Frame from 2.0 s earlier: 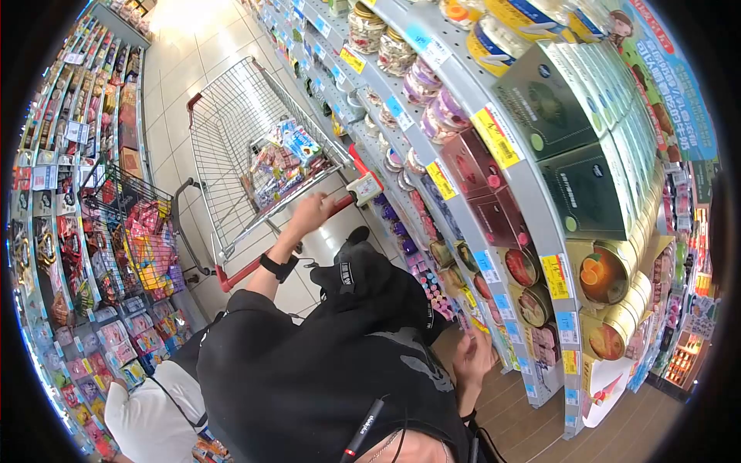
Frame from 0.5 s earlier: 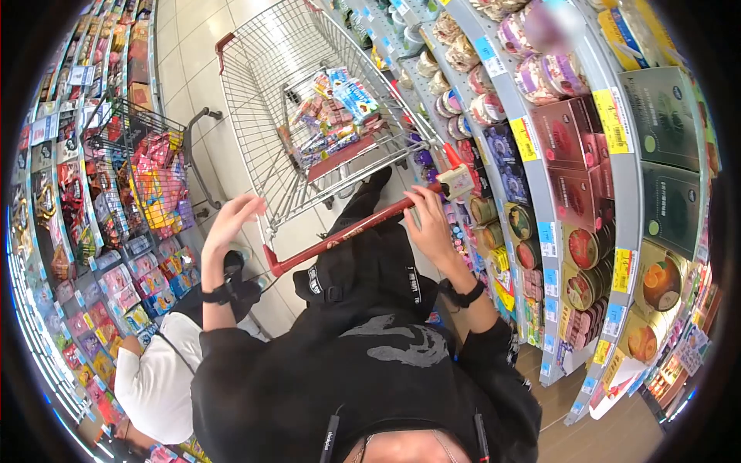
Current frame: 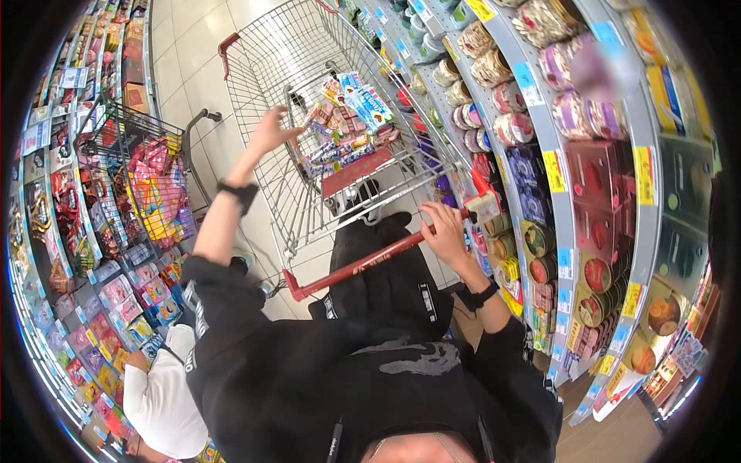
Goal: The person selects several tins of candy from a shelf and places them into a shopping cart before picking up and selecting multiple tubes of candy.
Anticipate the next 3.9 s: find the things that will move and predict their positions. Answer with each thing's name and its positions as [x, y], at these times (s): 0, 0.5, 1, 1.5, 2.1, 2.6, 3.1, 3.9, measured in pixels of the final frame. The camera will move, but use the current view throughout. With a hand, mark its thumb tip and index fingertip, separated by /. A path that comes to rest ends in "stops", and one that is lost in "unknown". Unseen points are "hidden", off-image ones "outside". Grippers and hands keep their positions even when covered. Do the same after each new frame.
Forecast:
pink rectangular candy tin: hidden hidden hidden [344, 107] [326, 107] [338, 91] [393, 149] [493, 376]
pink rectangular candy tin: hidden hidden hidden hidden hidden [332, 91] [377, 150] [488, 373]
pink rectangular candy tin: hidden hidden hidden hidden hidden [325, 93] [364, 150] [485, 372]
left hand: [302, 131]/[285, 110] [354, 133]/[345, 112] [342, 120]/[340, 103] [337, 119]/[335, 103] [331, 115]/[319, 105] [341, 99]/[340, 96] [388, 182]/[377, 134] [480, 390]/[490, 364]
right hand: [424, 223]/[423, 208] [424, 218]/[420, 203] [424, 221]/[419, 211] [424, 223]/[421, 214] [424, 221]/[420, 214] [421, 215]/[418, 204] [440, 237]/[444, 215] [485, 393]/[504, 365]

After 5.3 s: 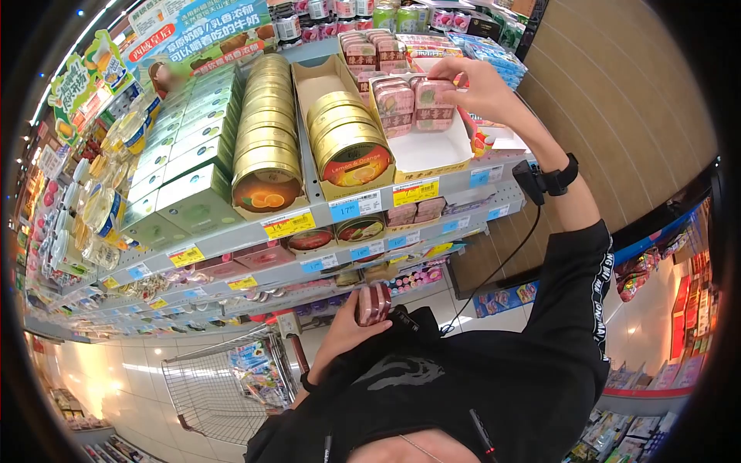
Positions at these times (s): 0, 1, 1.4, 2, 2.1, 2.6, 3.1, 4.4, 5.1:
pink rectangular candy tin: [434, 105] [433, 108] [433, 108] [433, 108] [433, 108] [433, 108] [433, 108] [451, 82] hidden
pink rectangular candy tin: [376, 302] [406, 253] [427, 228] [412, 117] [407, 118] [450, 196] [434, 277] [419, 285] [419, 287]
pink rectangular candy tin: [365, 306] [394, 266] [405, 257] [404, 272] [401, 272] [377, 260] [392, 254] [385, 267] [384, 270]
pink rectangular candy tin: [395, 111] [395, 111] [395, 111] [395, 111] [395, 111] [395, 111] [395, 111] [453, 54] [407, 106]
left hand: [389, 324]/[371, 296] [426, 274]/[389, 251] [442, 280]/[405, 239] [428, 293]/[413, 258] [425, 294]/[409, 257] [411, 276]/[398, 235] [418, 273]/[404, 230] [411, 278]/[394, 243] [411, 281]/[393, 246]
right hand: [441, 94]/[435, 77] [427, 265]/[425, 229] [442, 243]/[430, 208] [429, 105]/[418, 88] [423, 107]/[413, 89] [458, 182]/[440, 149] [447, 175]/[439, 139] [464, 45]/[440, 45] [412, 89]/[406, 72]

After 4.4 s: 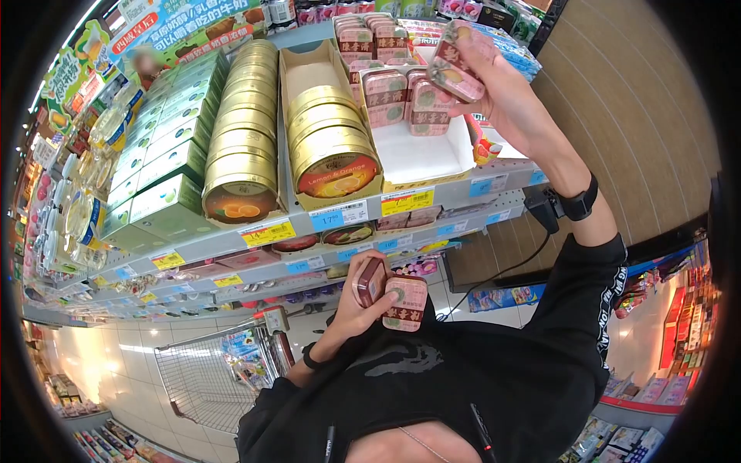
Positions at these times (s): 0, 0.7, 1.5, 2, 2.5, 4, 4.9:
pink rectangular candy tin: [456, 79] hidden hidden [432, 107] [437, 114] [436, 116] [439, 111]
pink rectangular candy tin: [404, 303] [404, 305] [400, 302] [400, 301] [405, 300] [403, 301] [392, 290]
pink rectangular candy tin: [369, 281] [368, 284] [364, 282] [366, 281] [371, 279] [369, 282] [344, 280]
pink rectangular candy tin: [461, 46] [402, 105] [390, 110] stops
left hand: [396, 295]/[381, 256] [397, 298]/[380, 259] [392, 296]/[377, 259] [393, 296]/[377, 257] [399, 295]/[382, 256] [397, 295]/[379, 259] [377, 285]/[348, 250]
right hand: [474, 38]/[445, 35] [407, 87]/[403, 65] [397, 89]/[390, 74] [441, 90]/[442, 69] [457, 107]/[458, 84] [436, 103]/[438, 82] [437, 190]/[444, 187]

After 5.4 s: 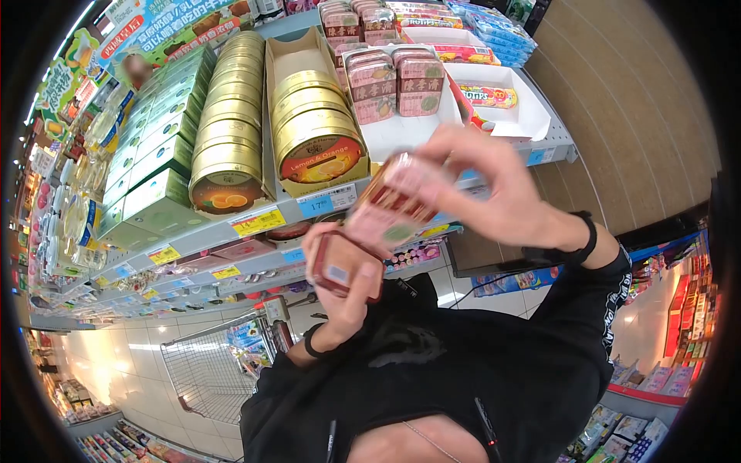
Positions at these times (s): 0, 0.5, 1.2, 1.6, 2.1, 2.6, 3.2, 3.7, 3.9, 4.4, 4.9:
pink rectangular candy tin: [397, 205] [391, 108] [380, 106] stops
pink rectangular candy tin: [345, 266] [397, 274] [391, 269] [389, 266] [391, 264] [407, 246] [417, 231] [414, 216] [445, 103] [427, 99] [425, 98]
left hand: [370, 261]/[332, 216] [417, 284]/[421, 250] [409, 277]/[412, 246] [407, 272]/[410, 244] [368, 233]/[410, 218] [385, 244]/[406, 210] [414, 258]/[392, 207] [405, 255]/[390, 222] [405, 252]/[405, 227] [411, 268]/[417, 259] [424, 269]/[428, 261]
right hand: [424, 195]/[414, 159] [393, 88]/[393, 72] [388, 80]/[389, 65] [393, 83]/[397, 68] [421, 265]/[408, 230] [438, 229]/[417, 204] [429, 229]/[409, 186] [439, 215]/[429, 183] [463, 94]/[455, 69] [433, 84]/[425, 65] [447, 87]/[445, 67]

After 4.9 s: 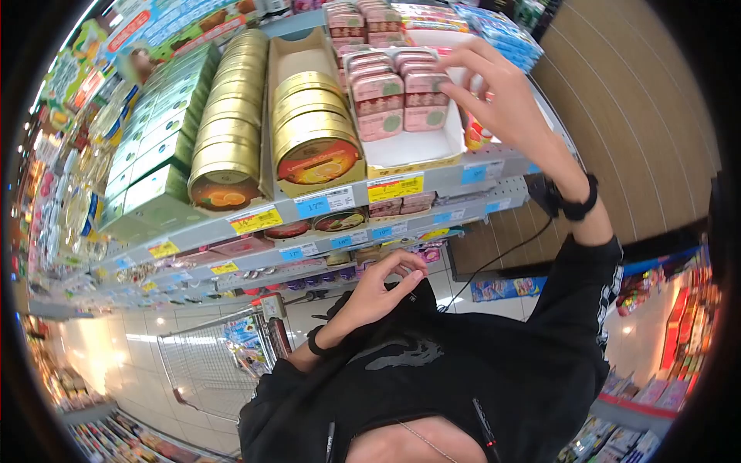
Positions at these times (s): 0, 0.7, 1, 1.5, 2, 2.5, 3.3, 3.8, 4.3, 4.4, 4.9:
left hand: [418, 273]/[423, 266] [228, 371]/[231, 365] [231, 384]/[235, 385] [269, 337]/[269, 337] [251, 420]/[257, 414] [238, 416]/[239, 413] [271, 320]/[264, 314] [266, 318]/[264, 317] [268, 318]/[266, 317] [268, 319]/[266, 316] [249, 335]/[244, 329]
right hand: [446, 92]/[445, 71] [358, 318]/[350, 319] [345, 331]/[341, 330] [302, 365]/[303, 363] [264, 363]/[261, 361] [267, 360]/[262, 358] [267, 350]/[264, 349] stops

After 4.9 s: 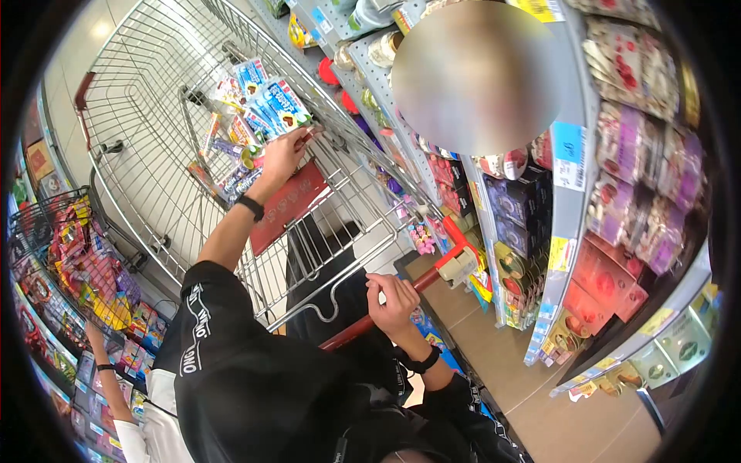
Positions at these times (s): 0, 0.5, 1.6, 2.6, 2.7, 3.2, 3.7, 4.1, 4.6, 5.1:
pink rectangular candy tin: [301, 138] [252, 226] [504, 404] [570, 436] [572, 436] [583, 437] [591, 429] [604, 405] stops
pair of pink candy tins: hidden [231, 263] [477, 408] [518, 387] [520, 385] [524, 380] [524, 378] [526, 384] [520, 376] [521, 377]
left hand: [303, 148]/[305, 132] [233, 243]/[217, 213] [490, 406]/[499, 386] [519, 395]/[531, 370] [521, 392]/[534, 368] [525, 386]/[538, 362] [527, 383]/[539, 361] [527, 390]/[540, 367] [521, 381]/[534, 359] [523, 382]/[535, 362]
right hand: [376, 280]/[373, 275] [393, 312]/[391, 300] [493, 398]/[499, 378] [559, 426]/[569, 423] [556, 425]/[569, 427] [573, 434]/[586, 422] [591, 426]/[599, 418] [605, 396]/[611, 389] stops

